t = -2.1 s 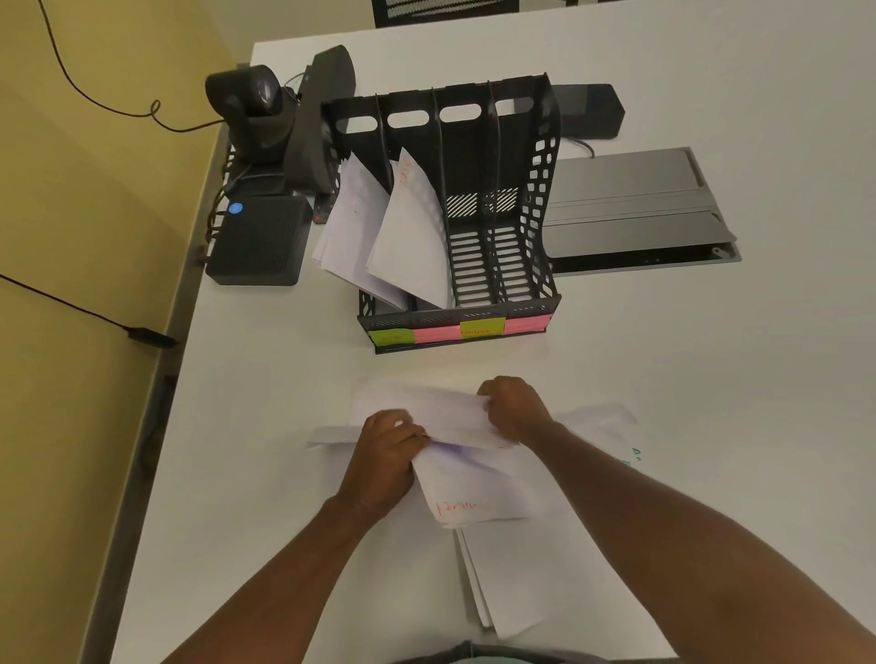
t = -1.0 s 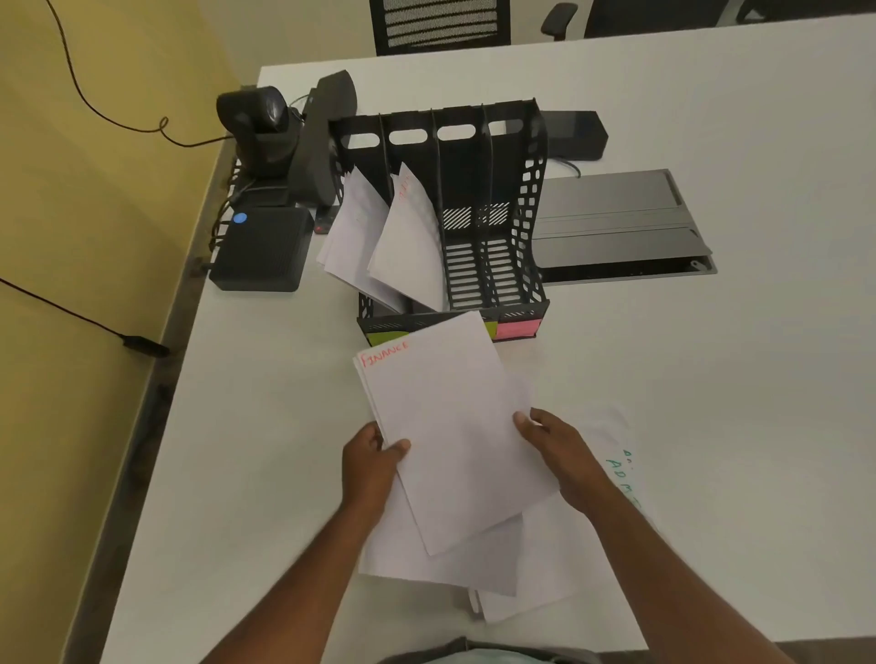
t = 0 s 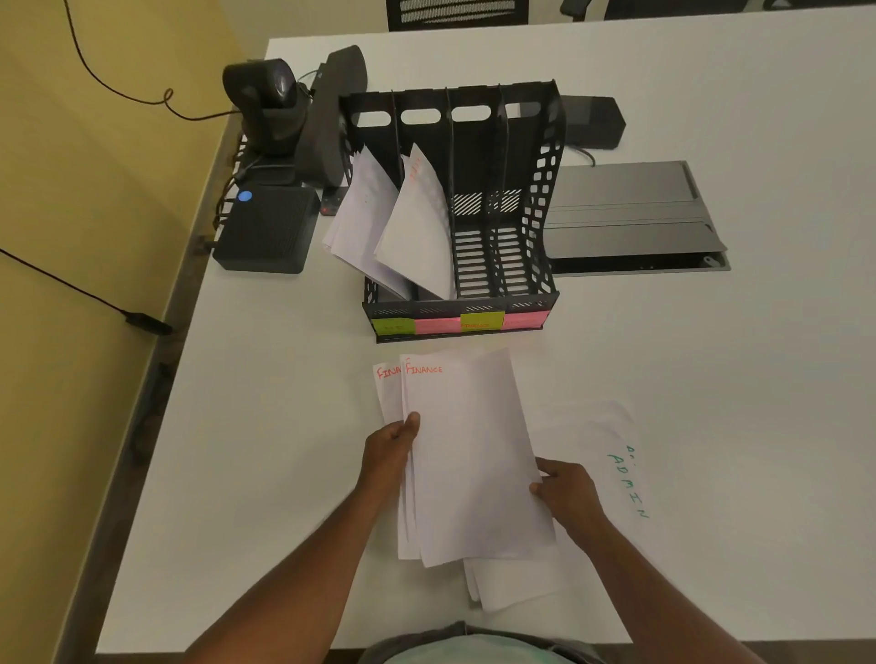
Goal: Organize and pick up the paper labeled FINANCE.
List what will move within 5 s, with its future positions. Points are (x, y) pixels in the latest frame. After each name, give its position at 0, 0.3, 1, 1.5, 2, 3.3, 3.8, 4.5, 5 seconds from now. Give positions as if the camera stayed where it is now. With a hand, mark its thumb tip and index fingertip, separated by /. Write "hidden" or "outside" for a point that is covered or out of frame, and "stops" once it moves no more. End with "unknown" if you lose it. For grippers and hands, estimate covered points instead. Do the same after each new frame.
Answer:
white paper stack labeled FINANCE in orange: (468, 457) (466, 455) (469, 461) (463, 461) (458, 456) (455, 446) (448, 451) (443, 445) (445, 474)
left hand: (418, 420)/(421, 441) (422, 437)/(419, 431) (407, 464)/(419, 432) (402, 446)/(412, 438) (401, 443)/(408, 443) (399, 424)/(394, 406) (393, 425)/(383, 397) (394, 408)/(387, 393) (388, 416)/(377, 405)
right hand: (541, 492)/(527, 463) (529, 460)/(520, 443) (529, 461)/(525, 450) (559, 449)/(545, 426) (510, 380)/(521, 367) (498, 384)/(494, 381) (511, 381)/(507, 371) (483, 393)/(478, 395) (547, 388)/(514, 398)

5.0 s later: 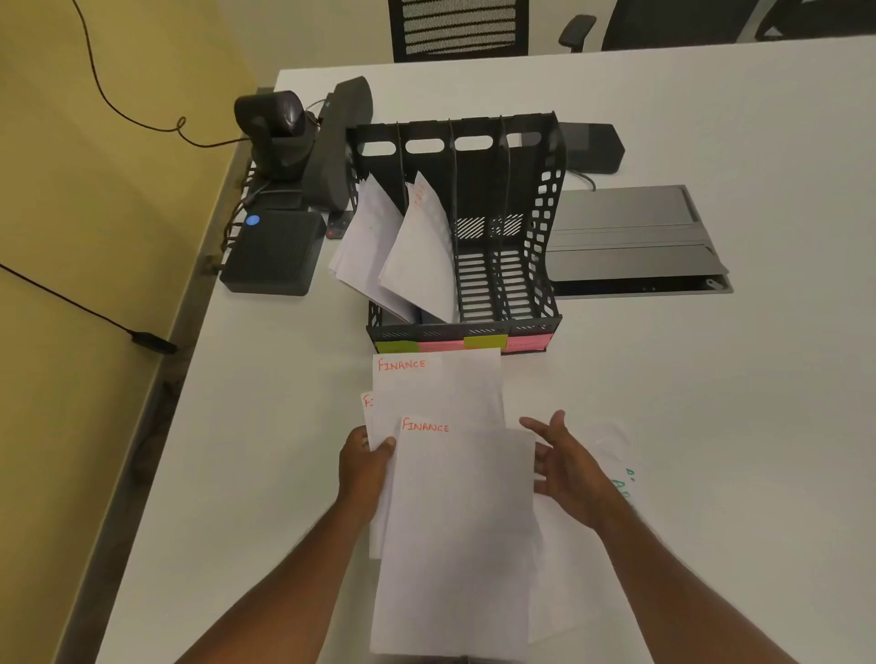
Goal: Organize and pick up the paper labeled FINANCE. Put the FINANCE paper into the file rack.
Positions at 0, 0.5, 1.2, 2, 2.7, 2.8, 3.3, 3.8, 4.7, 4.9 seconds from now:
white paper stack labeled FINANCE in orange: (449, 500) (464, 531) (459, 414) (455, 398) (489, 267) (499, 219) (479, 221) (477, 240) (469, 260) (469, 260)
white paper stack labeled ADMIN in green: (561, 545) (561, 545) (561, 545) (561, 545) (561, 545) (561, 545) (561, 545) (561, 545) (551, 534) (534, 516)
left hand: (391, 440)/(380, 429) (424, 517)/(416, 491) (425, 445)/(406, 404) (428, 429)/(407, 394) (476, 235)/(432, 217) (484, 194)/(454, 190) (486, 195)/(492, 213) (479, 259)/(494, 268) (459, 510)/(448, 487) (445, 519)/(438, 507)
right hand: (552, 413)/(518, 422) (501, 521)/(499, 507) (505, 426)/(509, 396) (490, 416)/(493, 377) (525, 333)/(527, 318) (524, 299)/(529, 285) (486, 277)/(494, 270) (490, 309)/(485, 309) (619, 531)/(672, 545) (622, 499)/(661, 495)

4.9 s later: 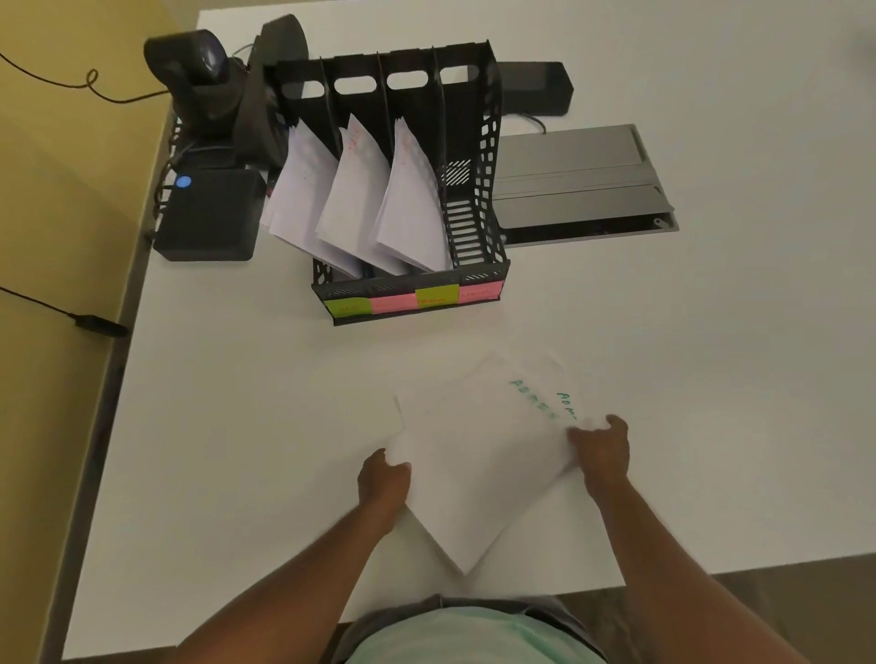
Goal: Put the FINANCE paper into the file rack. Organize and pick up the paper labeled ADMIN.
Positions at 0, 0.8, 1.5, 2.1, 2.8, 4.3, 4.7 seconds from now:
white paper stack labeled ADMIN in green: (482, 452) (473, 439) (472, 415) (444, 368) (428, 370) (461, 390) (459, 394)
left hand: (406, 467)/(400, 458) (402, 427)/(394, 414) (431, 468)/(397, 444) (400, 379)/(386, 353) (394, 391)/(373, 362) (354, 375)/(320, 334) (377, 368)/(388, 371)
right hand: (573, 432)/(609, 426) (535, 430)/(554, 422) (502, 430)/(511, 430) (489, 382)/(485, 364) (467, 388)/(469, 372) (541, 380)/(537, 369) (517, 384)/(515, 372)

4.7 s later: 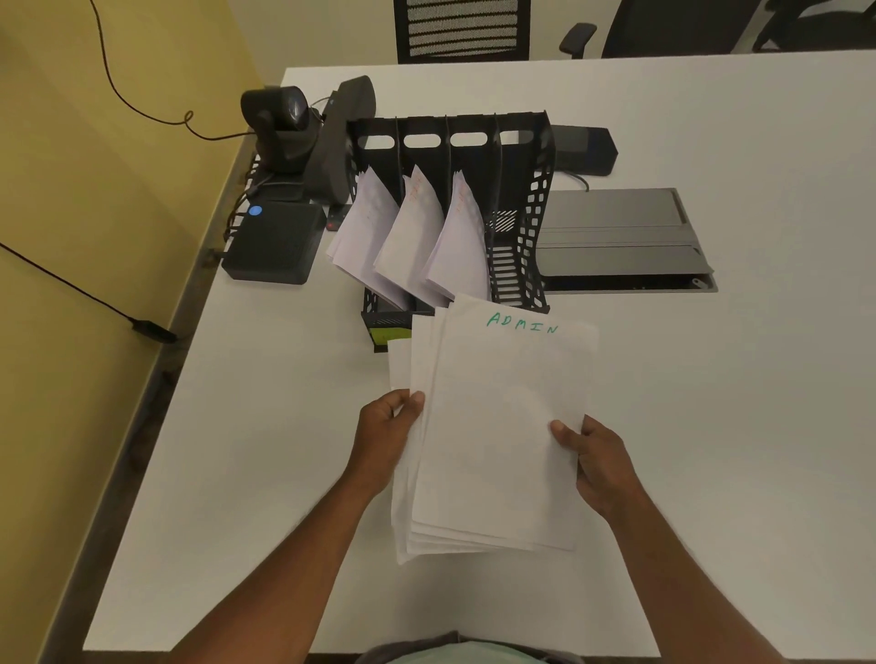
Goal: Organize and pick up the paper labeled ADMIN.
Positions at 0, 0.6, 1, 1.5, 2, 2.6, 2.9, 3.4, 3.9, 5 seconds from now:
white paper stack labeled ADMIN in green: (495, 429) (506, 418) (498, 422) (510, 407) (511, 412) (492, 440) (486, 445) (473, 404) (463, 404) (453, 398)
left hand: (418, 396)/(428, 399) (399, 402)/(404, 367) (428, 388)/(427, 394) (401, 396)/(411, 367) (412, 384)/(418, 391) (430, 407)/(432, 409) (421, 402)/(403, 379) (411, 408)/(406, 387) (399, 410)/(407, 380) (430, 427)/(412, 391)
right hand: (550, 426)/(548, 415) (585, 415)/(583, 406) (558, 413)/(553, 403) (601, 399)/(598, 389) (623, 390)/(612, 389) (543, 415)/(549, 408) (530, 425)/(538, 398) (516, 420)/(534, 368) (516, 407)/(520, 349) (490, 417)/(492, 401)

